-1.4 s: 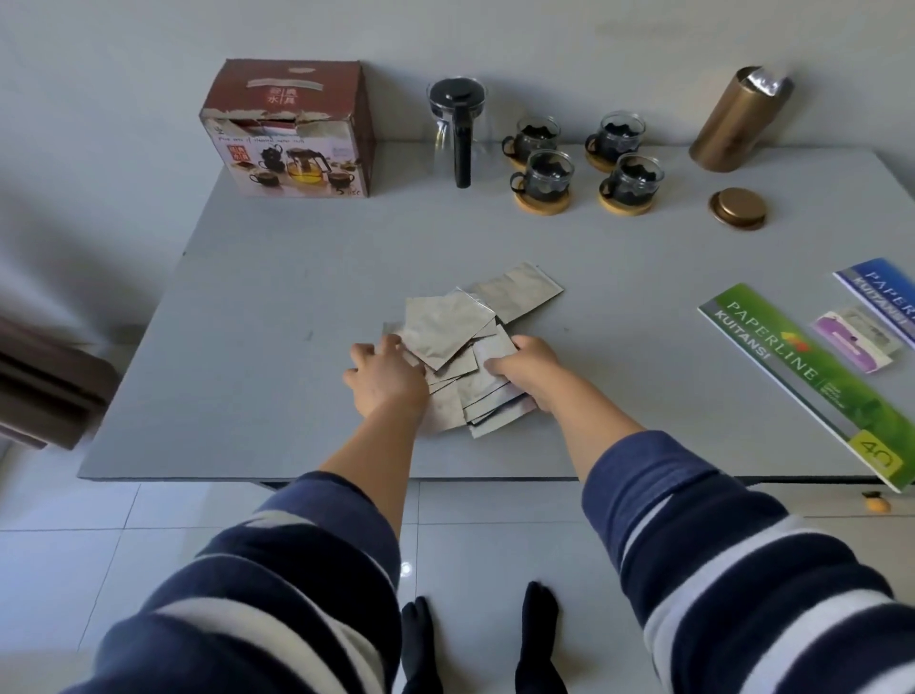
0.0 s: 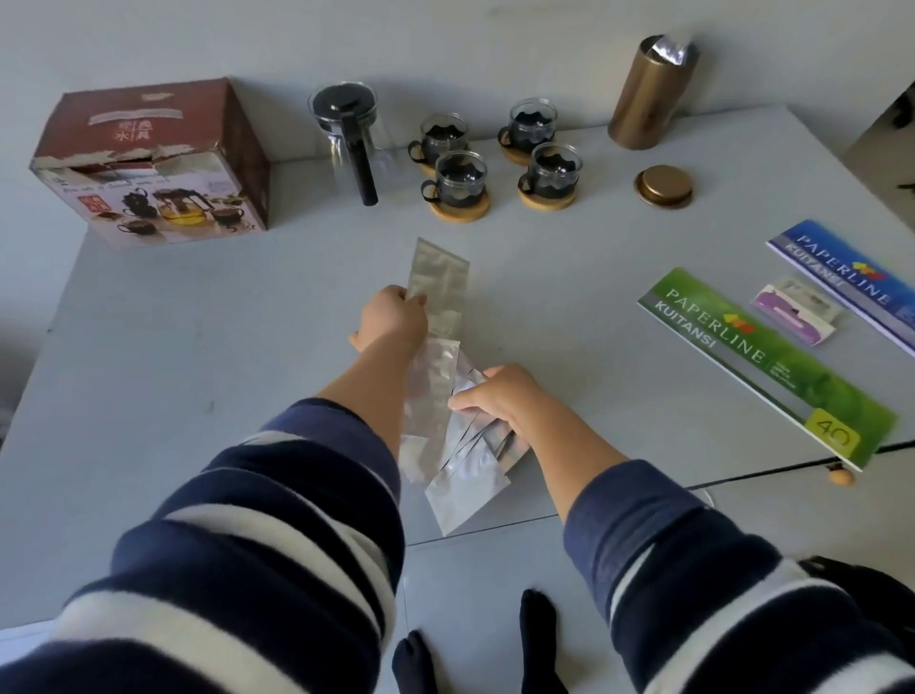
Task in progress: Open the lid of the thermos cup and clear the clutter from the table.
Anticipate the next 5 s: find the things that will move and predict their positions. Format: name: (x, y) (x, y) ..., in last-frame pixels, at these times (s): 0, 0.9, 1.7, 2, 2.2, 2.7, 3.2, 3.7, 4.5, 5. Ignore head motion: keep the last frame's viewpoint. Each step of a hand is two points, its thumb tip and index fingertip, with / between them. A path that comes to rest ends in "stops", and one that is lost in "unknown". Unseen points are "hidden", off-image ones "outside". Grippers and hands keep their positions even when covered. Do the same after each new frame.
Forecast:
bunch of silver foil packets: (450, 408) (567, 374) outside outside (901, 643) (862, 647) (862, 647) hidden hidden hidden
green Paperline receipt book: (765, 365) (765, 365) (765, 365) (765, 365) (765, 365) (765, 365) (765, 365) (736, 364) (736, 314) (752, 267)
blue Paperline receipt book: (855, 282) (855, 282) (855, 282) (855, 282) (855, 282) (855, 282) (855, 282) (855, 282) outside outside
small purple and white pack: (798, 309) (798, 309) (798, 309) (798, 309) (798, 309) (798, 309) (798, 309) (792, 306) (820, 264) (827, 224)
left hand: (417, 294)/(417, 309) (558, 376)/(541, 359) outside outside outside/(903, 576) outside (896, 344)/(884, 319) (706, 326)/(640, 287) (718, 246)/(693, 227) (744, 196)/(746, 195)
right hand: (452, 407)/(465, 398) (617, 374)/(614, 374) outside outside outside outside outside (782, 326)/(825, 292) (821, 274)/(843, 265) (827, 223)/(834, 212)

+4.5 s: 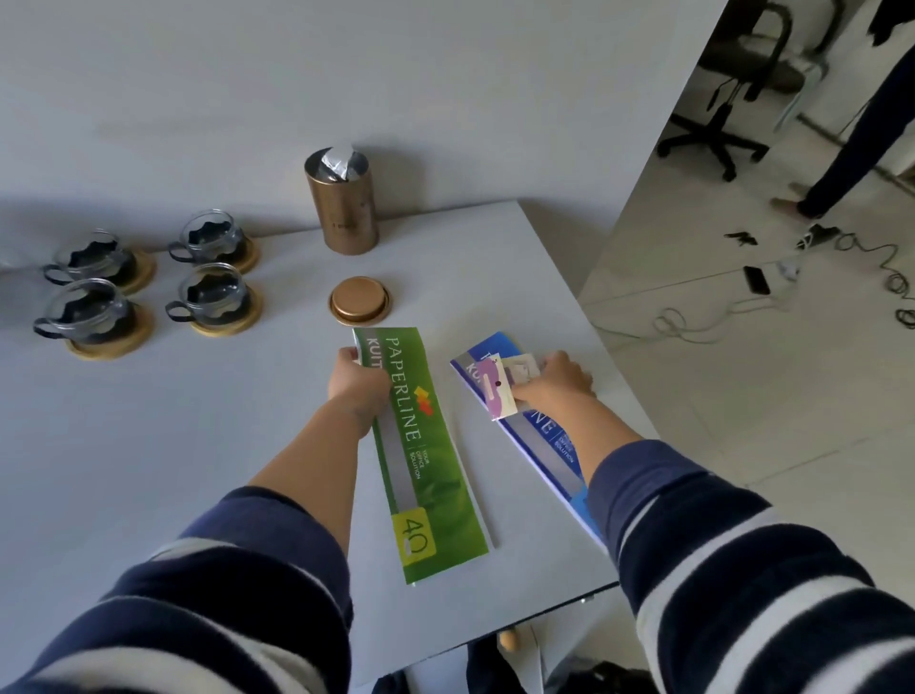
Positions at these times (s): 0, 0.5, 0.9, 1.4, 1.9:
green Paperline receipt book: (419, 446) (432, 394) (452, 297) (436, 297) hidden
blue Paperline receipt book: (540, 434) (547, 397) (504, 281) (469, 273) (460, 279)
small purple and white pack: (505, 384) (513, 339) (490, 221) (452, 227) (431, 216)
left hand: (379, 379)/(365, 353) (407, 321)/(415, 318) (438, 224)/(445, 222) (429, 225)/(432, 229) (420, 210)/(417, 238)
right hand: (496, 399)/(536, 379) (505, 341)/(527, 323) (478, 225)/(494, 214) (442, 226)/(468, 222) (431, 215)/(453, 204)

